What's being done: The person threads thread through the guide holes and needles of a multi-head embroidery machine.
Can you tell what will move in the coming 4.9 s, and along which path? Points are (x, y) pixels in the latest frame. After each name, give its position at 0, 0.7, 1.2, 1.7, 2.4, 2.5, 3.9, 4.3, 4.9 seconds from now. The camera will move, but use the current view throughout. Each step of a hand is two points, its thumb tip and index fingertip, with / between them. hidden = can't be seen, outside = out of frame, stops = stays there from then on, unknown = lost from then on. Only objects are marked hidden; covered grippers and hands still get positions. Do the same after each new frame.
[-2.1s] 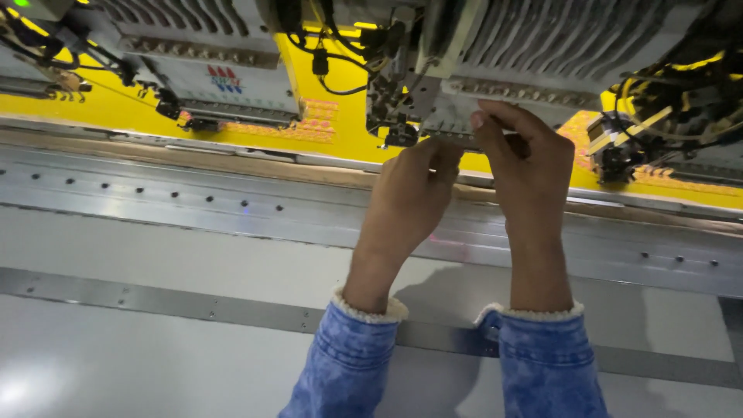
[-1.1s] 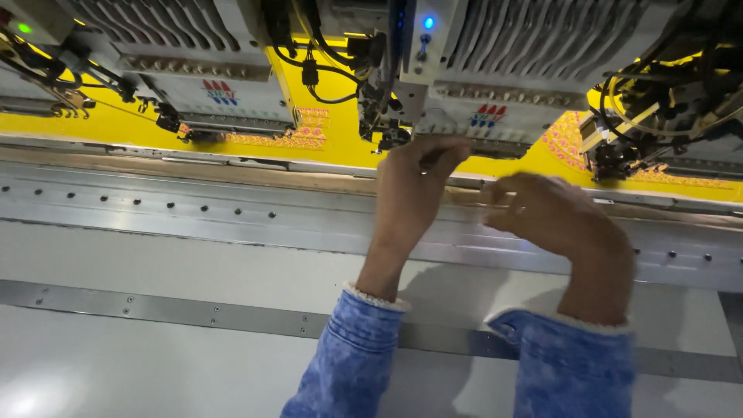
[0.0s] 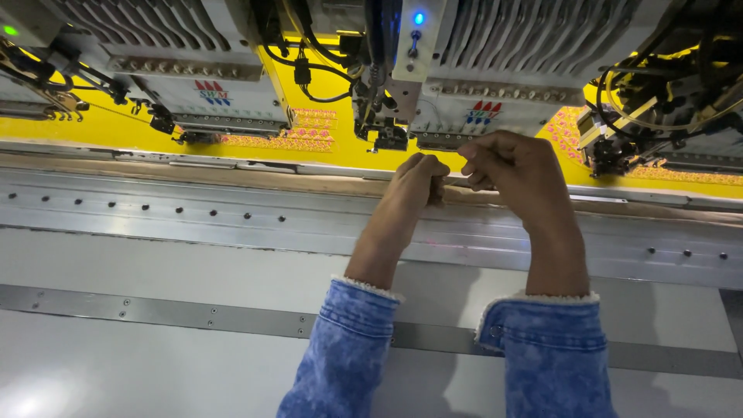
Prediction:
thin embroidery thread: (453, 156) (453, 143) (452, 140) (453, 139) (451, 141) (450, 140) (444, 143) (440, 179) (430, 168)
left hand: (444, 169)/(446, 173) (435, 154)/(448, 155) (439, 155)/(450, 153) (443, 152)/(456, 154) (439, 152)/(442, 161) (439, 153)/(445, 161) (440, 153)/(438, 165) (443, 178)/(432, 179) (420, 164)/(416, 155)
right hand: (468, 148)/(465, 145) (469, 137)/(466, 129) (472, 130)/(469, 123) (470, 128)/(466, 123) (466, 131)/(460, 131) (463, 135)/(459, 132) (456, 139)/(453, 133) (455, 188)/(437, 170) (446, 176)/(438, 158)

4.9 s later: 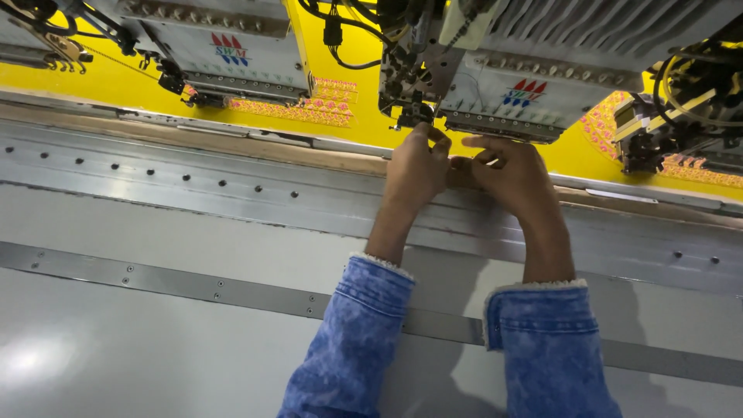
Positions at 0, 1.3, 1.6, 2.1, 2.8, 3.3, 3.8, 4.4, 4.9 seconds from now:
thin embroidery thread: (454, 151) (457, 136) stops
right hand: (471, 161)/(463, 141) (471, 143)/(476, 145) (470, 145)/(474, 143) stops

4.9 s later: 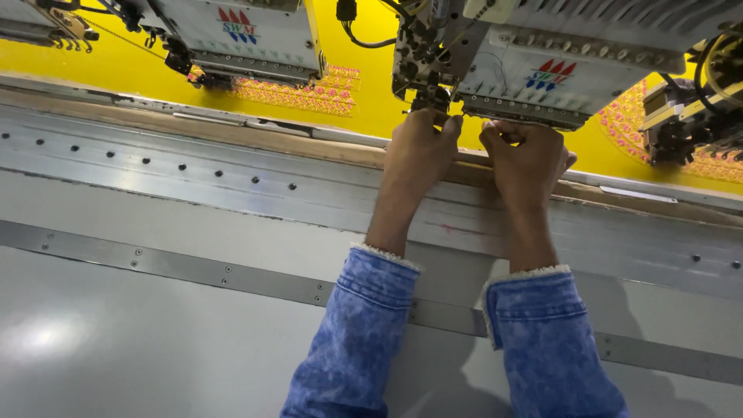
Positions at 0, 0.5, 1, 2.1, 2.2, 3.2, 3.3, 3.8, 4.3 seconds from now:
thin embroidery thread: (474, 118) (477, 118) (475, 166) (462, 133) (465, 133) (464, 125) (466, 127) (467, 131) (477, 134)
left hand: (457, 118)/(447, 114) (456, 121)/(449, 115) (487, 131)/(482, 151) (462, 127)/(467, 126) (463, 125)/(465, 124) (445, 108)/(442, 122) (452, 107)/(447, 129) (454, 113)/(458, 139) (473, 111)/(469, 157)
right hand: (483, 126)/(493, 126) (488, 126)/(497, 125) (462, 222)/(456, 229) (467, 148)/(456, 148) (472, 141)/(462, 138) (485, 136)/(479, 132) (486, 134)/(480, 132) (485, 138)/(478, 135) (489, 141)/(482, 137)

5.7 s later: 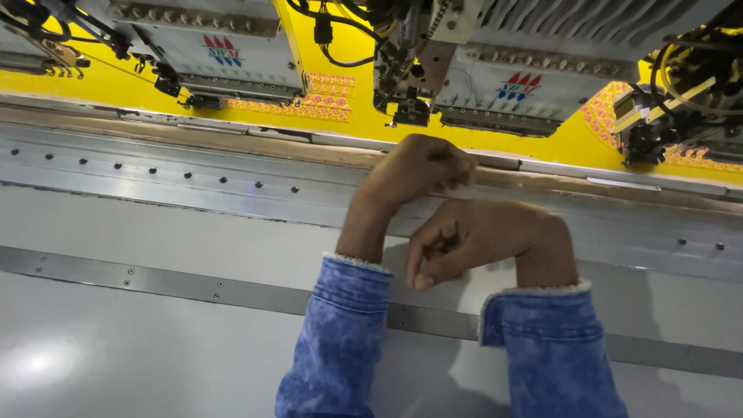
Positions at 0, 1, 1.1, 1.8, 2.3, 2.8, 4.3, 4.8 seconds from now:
thin embroidery thread: (447, 221) (450, 151) (448, 151) (456, 143) (455, 141) (449, 128) (455, 125) (454, 124)
left hand: (465, 168)/(469, 167) (443, 142)/(441, 153) (442, 138)/(441, 157) (448, 134)/(453, 161) (450, 140)/(453, 152) (428, 110)/(439, 153) (428, 106)/(436, 142) (429, 107)/(437, 143)
right hand: (419, 284)/(408, 281) (465, 154)/(454, 152) (464, 149)/(455, 148) (461, 150)/(455, 146) (462, 147)/(459, 138) (466, 147)/(463, 138) (476, 140)/(481, 136) (472, 140)/(475, 136)

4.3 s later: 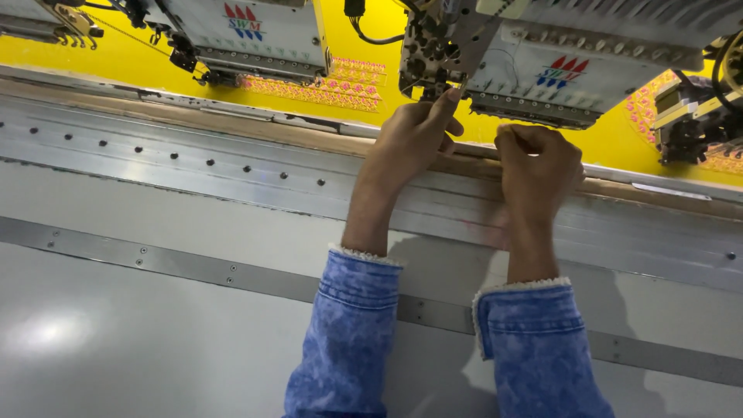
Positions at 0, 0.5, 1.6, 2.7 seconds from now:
thin embroidery thread: (483, 114) (483, 113) (490, 122) (505, 124)
left hand: (458, 92)/(462, 132) (460, 93)/(463, 133) (468, 126)/(466, 125) (486, 119)/(502, 121)

